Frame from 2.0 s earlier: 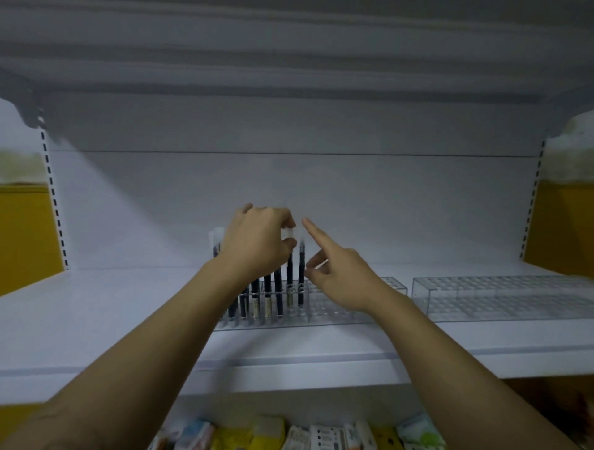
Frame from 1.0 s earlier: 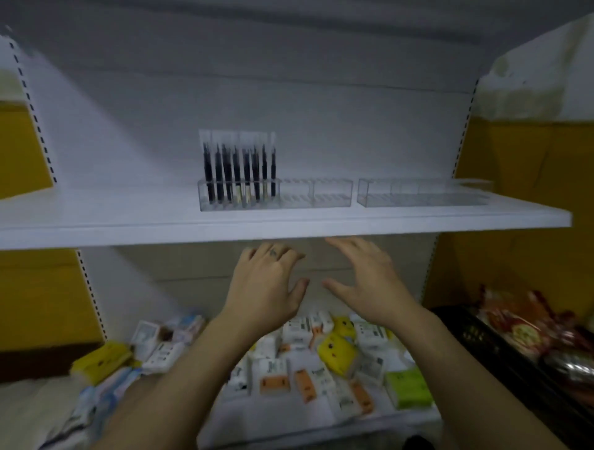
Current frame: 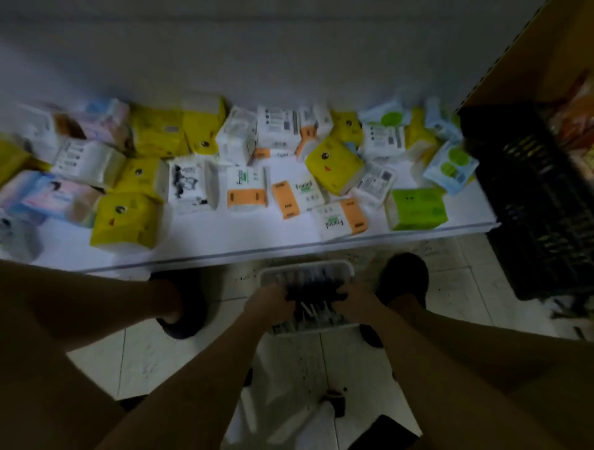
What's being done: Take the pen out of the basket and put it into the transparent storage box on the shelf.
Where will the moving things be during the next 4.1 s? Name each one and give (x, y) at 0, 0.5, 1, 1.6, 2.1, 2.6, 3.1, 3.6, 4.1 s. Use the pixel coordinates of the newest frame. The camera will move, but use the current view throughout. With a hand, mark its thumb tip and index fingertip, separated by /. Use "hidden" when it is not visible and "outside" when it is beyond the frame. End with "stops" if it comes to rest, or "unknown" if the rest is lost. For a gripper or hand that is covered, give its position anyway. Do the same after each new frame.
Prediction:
black pen with clear cap: hidden hidden (271, 313) (265, 310) (282, 286) (303, 255) (322, 193) hidden hidden
black pen with clear cap and cream end: hidden hidden hidden hidden (320, 284) (349, 266) (382, 220) hidden hidden
left hand: (293, 301)/(289, 299) (282, 332)/(266, 335) (273, 325)/(277, 329) (268, 309)/(279, 309) (280, 294)/(290, 302) (295, 260)/(311, 260) (312, 178)/(349, 195) unknown
right hand: (334, 304)/(338, 294) (322, 330)/(325, 330) (304, 314)/(309, 321) (294, 324)/(306, 332) (316, 307)/(314, 310) (336, 280)/(342, 251) (369, 218)/(375, 193) unknown

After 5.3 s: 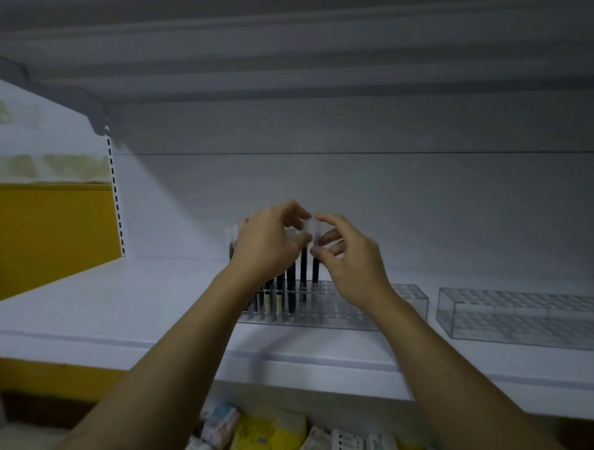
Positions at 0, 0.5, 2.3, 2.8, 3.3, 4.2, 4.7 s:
left hand: (312, 231)/(310, 217) (306, 237)/(304, 222) outside outside outside outside outside
right hand: (311, 245)/(313, 215) (313, 258)/(310, 220) outside outside outside outside outside

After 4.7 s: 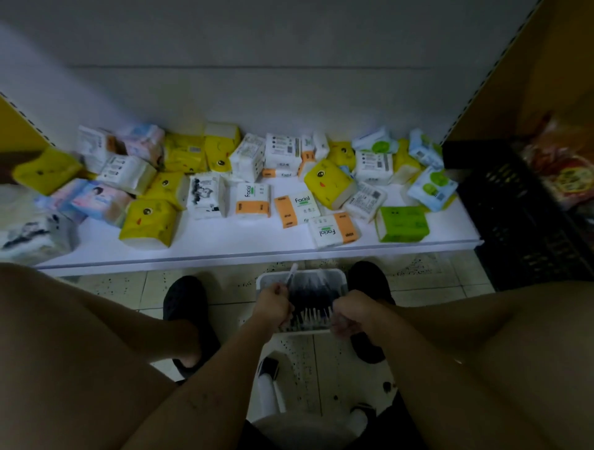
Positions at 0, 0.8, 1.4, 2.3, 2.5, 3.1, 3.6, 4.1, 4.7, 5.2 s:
black pen with clear cap: (288, 286) (272, 194) outside hidden hidden hidden hidden outside outside outside
black pen with clear cap and cream end: (329, 297) (308, 196) outside hidden hidden hidden hidden outside outside outside
left hand: (281, 289)/(293, 293) (265, 188)/(279, 189) outside unknown
right hand: (342, 320)/(336, 321) (308, 210)/(299, 200) outside unknown

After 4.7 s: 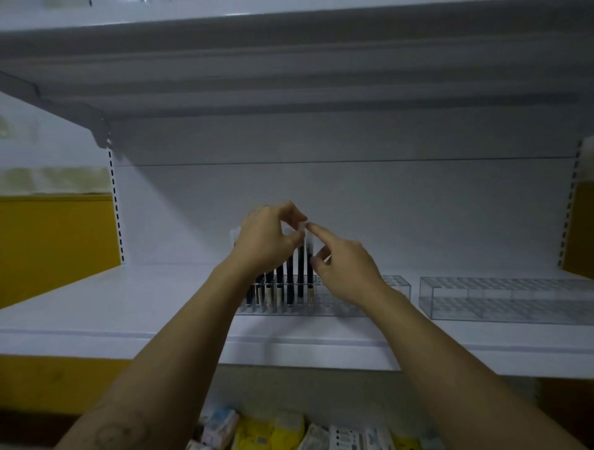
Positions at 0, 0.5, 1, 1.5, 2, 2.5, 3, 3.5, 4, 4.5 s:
left hand: (303, 225)/(305, 218) (302, 224)/(304, 217) (301, 232)/(302, 222) (304, 300)/(304, 263) outside/(353, 441) outside outside unknown
right hand: (312, 254)/(305, 217) (312, 267)/(316, 215) (312, 274)/(315, 215) (329, 303)/(338, 247) outside/(383, 422) outside outside outside outside outside

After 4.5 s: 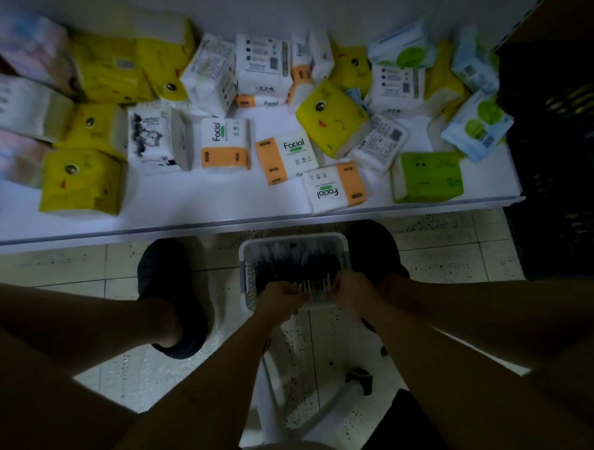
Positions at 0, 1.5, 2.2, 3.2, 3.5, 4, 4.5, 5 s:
black pen with clear cap: (292, 289) (253, 205) outside hidden hidden hidden hidden hidden
black pen with clear cap: (331, 283) (306, 197) outside hidden hidden hidden hidden hidden
left hand: (305, 295)/(300, 300) (237, 235)/(253, 237) unknown
right hand: (331, 295)/(335, 297) (294, 225)/(284, 230) unknown

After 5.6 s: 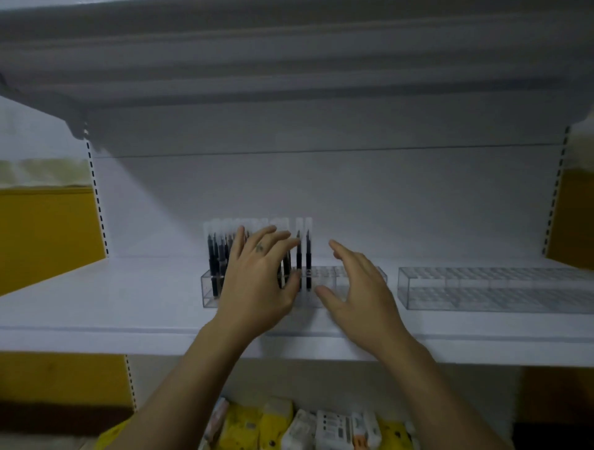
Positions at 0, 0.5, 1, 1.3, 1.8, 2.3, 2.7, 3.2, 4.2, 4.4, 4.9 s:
left hand: (299, 271)/(298, 240) (328, 427)/(323, 395) outside outside outside outside outside outside outside outside outside
right hand: (315, 283)/(329, 236) (358, 423)/(361, 378) outside outside outside outside outside outside outside outside outside

